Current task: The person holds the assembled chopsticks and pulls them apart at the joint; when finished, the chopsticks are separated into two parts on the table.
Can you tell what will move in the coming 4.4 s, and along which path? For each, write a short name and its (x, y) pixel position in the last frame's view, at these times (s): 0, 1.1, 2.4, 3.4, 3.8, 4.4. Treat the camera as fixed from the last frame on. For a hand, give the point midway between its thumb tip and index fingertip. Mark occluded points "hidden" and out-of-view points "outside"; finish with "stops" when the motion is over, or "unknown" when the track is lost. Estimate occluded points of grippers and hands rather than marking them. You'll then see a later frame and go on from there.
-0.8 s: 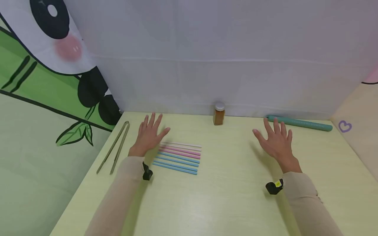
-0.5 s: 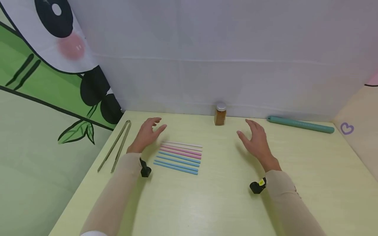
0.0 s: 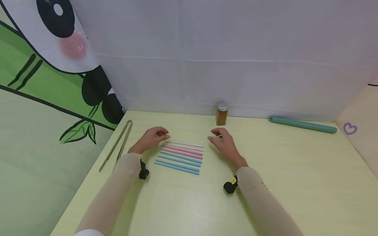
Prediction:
thin white chopstick half: (174, 144) (178, 139) (199, 135) (203, 134) (166, 130) (205, 131)
thin white chopstick half: (194, 146) (194, 142) (207, 135) (210, 134) (253, 130) (261, 134)
left hand: (164, 135) (166, 138) (195, 135) (197, 134) (164, 130) (200, 131)
right hand: (205, 134) (197, 142) (202, 136) (207, 135) (246, 130) (256, 134)

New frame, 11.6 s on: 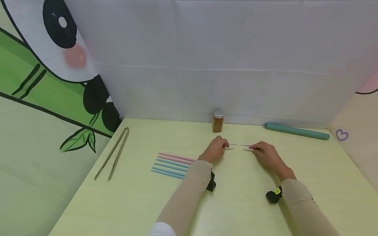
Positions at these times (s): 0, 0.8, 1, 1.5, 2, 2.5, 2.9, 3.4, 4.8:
thin pale pink chopstick half: (228, 149) (231, 145) (233, 145) (234, 145) (229, 149) stops
pink chopstick half: (169, 155) (169, 155) (169, 155) (169, 155) (169, 155) (169, 155) (169, 155) (175, 156) (195, 148)
pink chopstick half: (188, 159) (188, 159) (188, 159) (188, 159) (188, 159) (188, 159) (188, 159) (190, 159) (202, 149)
left hand: (220, 147) (223, 145) (224, 145) (225, 143) (212, 138) (186, 140) (169, 147) (167, 154) (190, 149)
right hand: (246, 149) (246, 147) (246, 147) (246, 146) (239, 143) (218, 148) (200, 153) (192, 159) (195, 150)

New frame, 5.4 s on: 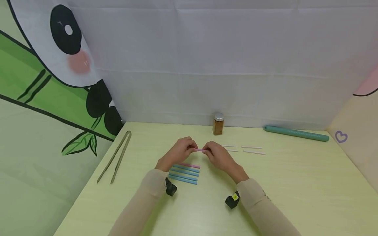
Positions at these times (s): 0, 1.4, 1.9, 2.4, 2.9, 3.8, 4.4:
pink chopstick half: (196, 149) (161, 147) (181, 148) (224, 158) (230, 159) (233, 156) (227, 158)
pink chopstick half: (203, 150) (244, 147) (254, 157) (251, 160) (252, 159) (253, 157) (253, 161)
left hand: (192, 150) (161, 145) (178, 147) (218, 156) (223, 157) (226, 155) (215, 147)
right hand: (198, 151) (239, 146) (251, 157) (249, 158) (249, 159) (248, 157) (243, 154)

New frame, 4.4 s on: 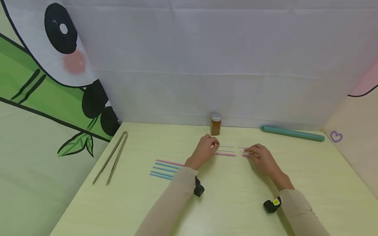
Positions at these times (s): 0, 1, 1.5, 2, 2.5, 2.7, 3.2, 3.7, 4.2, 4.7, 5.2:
pink chopstick half: (166, 162) (166, 162) (172, 163) (176, 158) (189, 159) (191, 159) (182, 153) (178, 152) (208, 153) (228, 161) (230, 160)
pink chopstick half: (181, 165) (181, 165) (188, 167) (193, 161) (196, 160) (198, 159) (205, 157) (230, 157) (250, 162) stops
left hand: (213, 146) (162, 158) (164, 161) (167, 157) (183, 159) (186, 159) (178, 154) (175, 153) (203, 154) (221, 160) (222, 158)
right hand: (240, 153) (195, 160) (190, 167) (192, 161) (191, 160) (192, 160) (202, 158) (226, 157) (245, 163) stops

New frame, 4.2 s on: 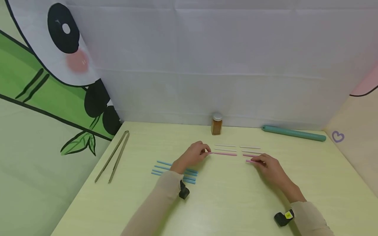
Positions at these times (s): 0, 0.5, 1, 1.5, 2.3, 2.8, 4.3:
pink chopstick half: (209, 153) (229, 160) (231, 160) (231, 159) (227, 160) stops
left hand: (204, 153) (222, 159) (223, 158) (223, 158) (220, 155) (185, 151) (164, 163)
right hand: (246, 162) (247, 160) (247, 160) (247, 160) (241, 158) (219, 159) (188, 170)

